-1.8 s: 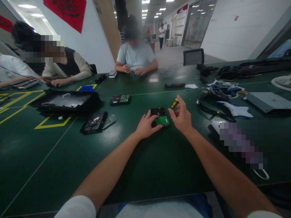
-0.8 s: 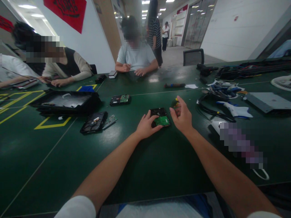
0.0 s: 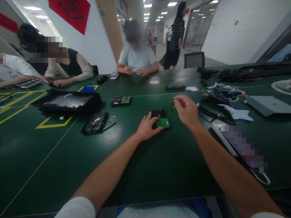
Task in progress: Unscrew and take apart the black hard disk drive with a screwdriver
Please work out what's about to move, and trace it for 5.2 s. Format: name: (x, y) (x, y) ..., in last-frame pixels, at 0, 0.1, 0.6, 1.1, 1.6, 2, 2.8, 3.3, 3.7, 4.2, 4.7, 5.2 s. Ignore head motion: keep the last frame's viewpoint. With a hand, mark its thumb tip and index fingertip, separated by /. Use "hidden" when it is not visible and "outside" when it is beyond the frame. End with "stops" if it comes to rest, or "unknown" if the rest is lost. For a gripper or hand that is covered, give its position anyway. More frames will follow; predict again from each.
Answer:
right hand: (176, 100)/(175, 98) (176, 100)/(175, 99) (171, 100)/(173, 102) (168, 98)/(168, 103) (168, 96)/(168, 100) (170, 98)/(171, 101) (168, 98)/(168, 100) (168, 97)/(168, 100) (170, 98)/(172, 100) (170, 97)/(171, 100) (170, 99)/(169, 100) (168, 97)/(168, 100)

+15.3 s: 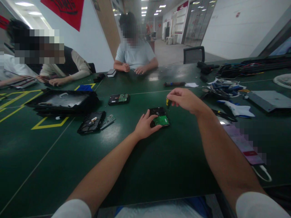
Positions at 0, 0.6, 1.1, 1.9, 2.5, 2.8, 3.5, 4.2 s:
black hard drive with green circuit board: (159, 117) (159, 117) (159, 117) (159, 116) (159, 116) (159, 117) (159, 117) (158, 123)
yellow and black screwdriver: (168, 104) (167, 103) (169, 103) (169, 104) (175, 101) (181, 110) (182, 116) (184, 120)
right hand: (166, 96)/(168, 98) (165, 95)/(166, 98) (164, 94)/(165, 98) (164, 99)/(165, 99) (169, 92)/(172, 92) (174, 95)/(175, 97) (170, 109)/(170, 110) (172, 110)/(173, 110)

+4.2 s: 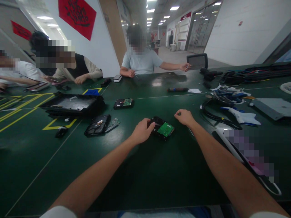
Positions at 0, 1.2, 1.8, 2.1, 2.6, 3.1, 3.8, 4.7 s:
yellow and black screwdriver: (187, 125) (188, 134) (187, 134) (188, 134) (187, 122) (181, 111) (163, 101) (154, 103)
left hand: (155, 122)/(152, 121) (164, 143)/(158, 120) (163, 142)/(159, 120) (164, 143)/(159, 120) (163, 139)/(154, 120) (164, 140)/(154, 123) (164, 106)/(164, 103) (157, 102)/(154, 90)
right hand: (175, 115)/(176, 116) (171, 125)/(173, 125) (172, 125)/(172, 125) (172, 125)/(172, 125) (182, 116)/(181, 108) (177, 113)/(178, 103) (161, 101)/(162, 92) (159, 120)/(164, 119)

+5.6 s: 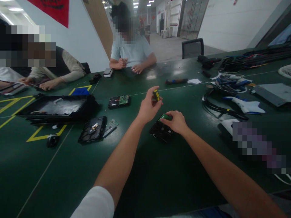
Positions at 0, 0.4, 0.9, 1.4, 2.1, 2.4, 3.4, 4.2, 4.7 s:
yellow and black screwdriver: (158, 101) (159, 101) (159, 101) (161, 102) (161, 102) (160, 102) (158, 103) (155, 115) (155, 115)
left hand: (160, 102)/(159, 87) (161, 103)/(159, 88) (161, 103)/(160, 88) (162, 104)/(161, 89) (162, 103)/(161, 88) (162, 103)/(161, 87) (159, 104)/(159, 91) (158, 119)/(158, 118) (157, 119)/(158, 118)

